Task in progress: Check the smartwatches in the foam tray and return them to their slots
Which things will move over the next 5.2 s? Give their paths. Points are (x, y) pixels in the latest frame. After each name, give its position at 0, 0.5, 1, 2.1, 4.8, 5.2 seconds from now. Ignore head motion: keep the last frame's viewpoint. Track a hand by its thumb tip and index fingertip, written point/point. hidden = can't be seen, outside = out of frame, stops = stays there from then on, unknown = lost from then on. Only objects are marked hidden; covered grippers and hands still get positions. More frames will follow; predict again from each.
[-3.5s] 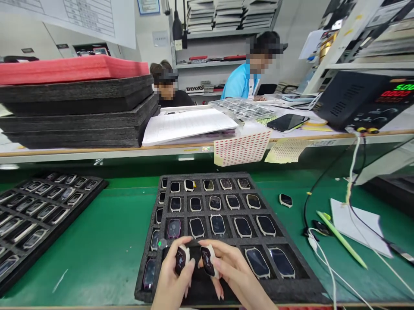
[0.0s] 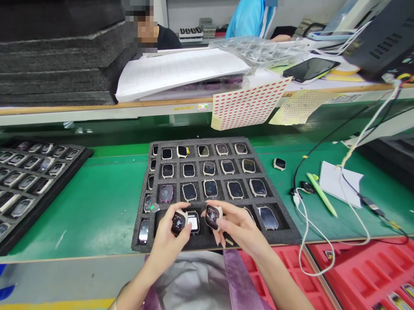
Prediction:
silver smartwatch: (213, 216) (214, 221) (213, 222) (213, 222) (219, 223) (219, 223)
silver smartwatch: (249, 214) (249, 214) (249, 214) (249, 214) (224, 209) (225, 213)
right hand: (217, 220)/(207, 199) (216, 224)/(206, 206) (215, 224)/(205, 206) (217, 223)/(205, 205) (233, 209)/(220, 191) (233, 210)/(219, 194)

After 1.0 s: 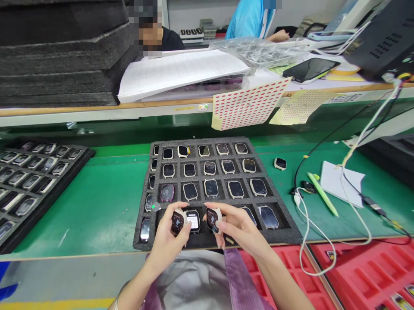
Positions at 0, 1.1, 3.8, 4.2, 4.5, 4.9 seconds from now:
silver smartwatch: hidden (176, 222) hidden (186, 214) (186, 216) (184, 219)
silver smartwatch: (248, 215) (248, 215) (225, 208) (226, 211) (223, 213) (223, 214)
right hand: (216, 222)/(205, 205) (217, 221)/(206, 204) (233, 207)/(220, 190) (233, 208)/(220, 193) (231, 210)/(218, 195) (230, 215)/(218, 198)

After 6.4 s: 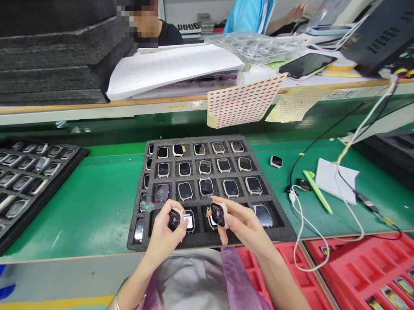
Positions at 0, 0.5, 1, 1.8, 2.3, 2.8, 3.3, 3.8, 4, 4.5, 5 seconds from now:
silver smartwatch: (175, 219) (173, 217) (183, 214) (184, 215) (178, 221) (174, 221) (160, 225) stops
silver smartwatch: (219, 214) (218, 215) (220, 213) (219, 215) (236, 217) (240, 217) stops
silver smartwatch: (262, 215) (262, 215) (262, 215) (262, 215) (262, 215) (262, 215) (278, 204) (252, 193) (244, 186) (226, 186) (223, 186)
purple smartwatch: (162, 192) (162, 192) (162, 192) (162, 192) (162, 192) (162, 192) (162, 192) (163, 193) (170, 179) (180, 182) (183, 186)
left hand: (186, 217)/(182, 212) (186, 214)/(180, 209) (183, 218)/(187, 194) (185, 219)/(189, 196) (183, 218)/(186, 200) (177, 219)/(180, 201) (164, 224)/(160, 198) (172, 189)/(171, 190) (173, 173)/(176, 173) (188, 183)/(186, 165) (188, 189)/(191, 170)
right hand: (223, 215)/(213, 198) (223, 214)/(211, 198) (221, 213)/(214, 196) (216, 226)/(213, 196) (242, 224)/(235, 200) (262, 213)/(263, 203) (280, 197)/(273, 187) (258, 195)/(255, 181) (250, 186)/(238, 167) (233, 186)/(221, 172) (229, 188)/(220, 174)

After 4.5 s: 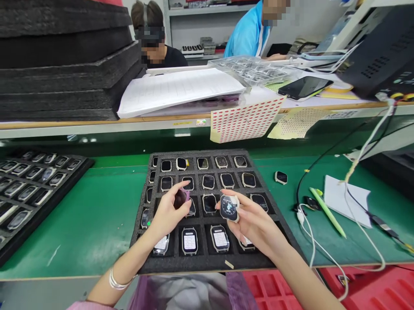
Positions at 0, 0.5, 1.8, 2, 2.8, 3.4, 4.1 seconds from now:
silver smartwatch: (229, 208) (226, 207) (229, 211) (229, 212) (224, 212) (227, 215) (269, 240)
purple smartwatch: (182, 198) (185, 203) (178, 200) (178, 200) (194, 209) (196, 211) (189, 215)
left hand: (190, 200)/(189, 180) (190, 206)/(193, 186) (185, 203)/(186, 182) (185, 202)/(186, 181) (192, 210)/(201, 194) (195, 212)/(203, 197) (195, 213)/(198, 201)
right hand: (236, 207)/(224, 190) (232, 208)/(223, 193) (234, 212)/(223, 196) (235, 211)/(224, 195) (224, 209)/(212, 194) (223, 214)/(214, 192) (269, 246)/(256, 215)

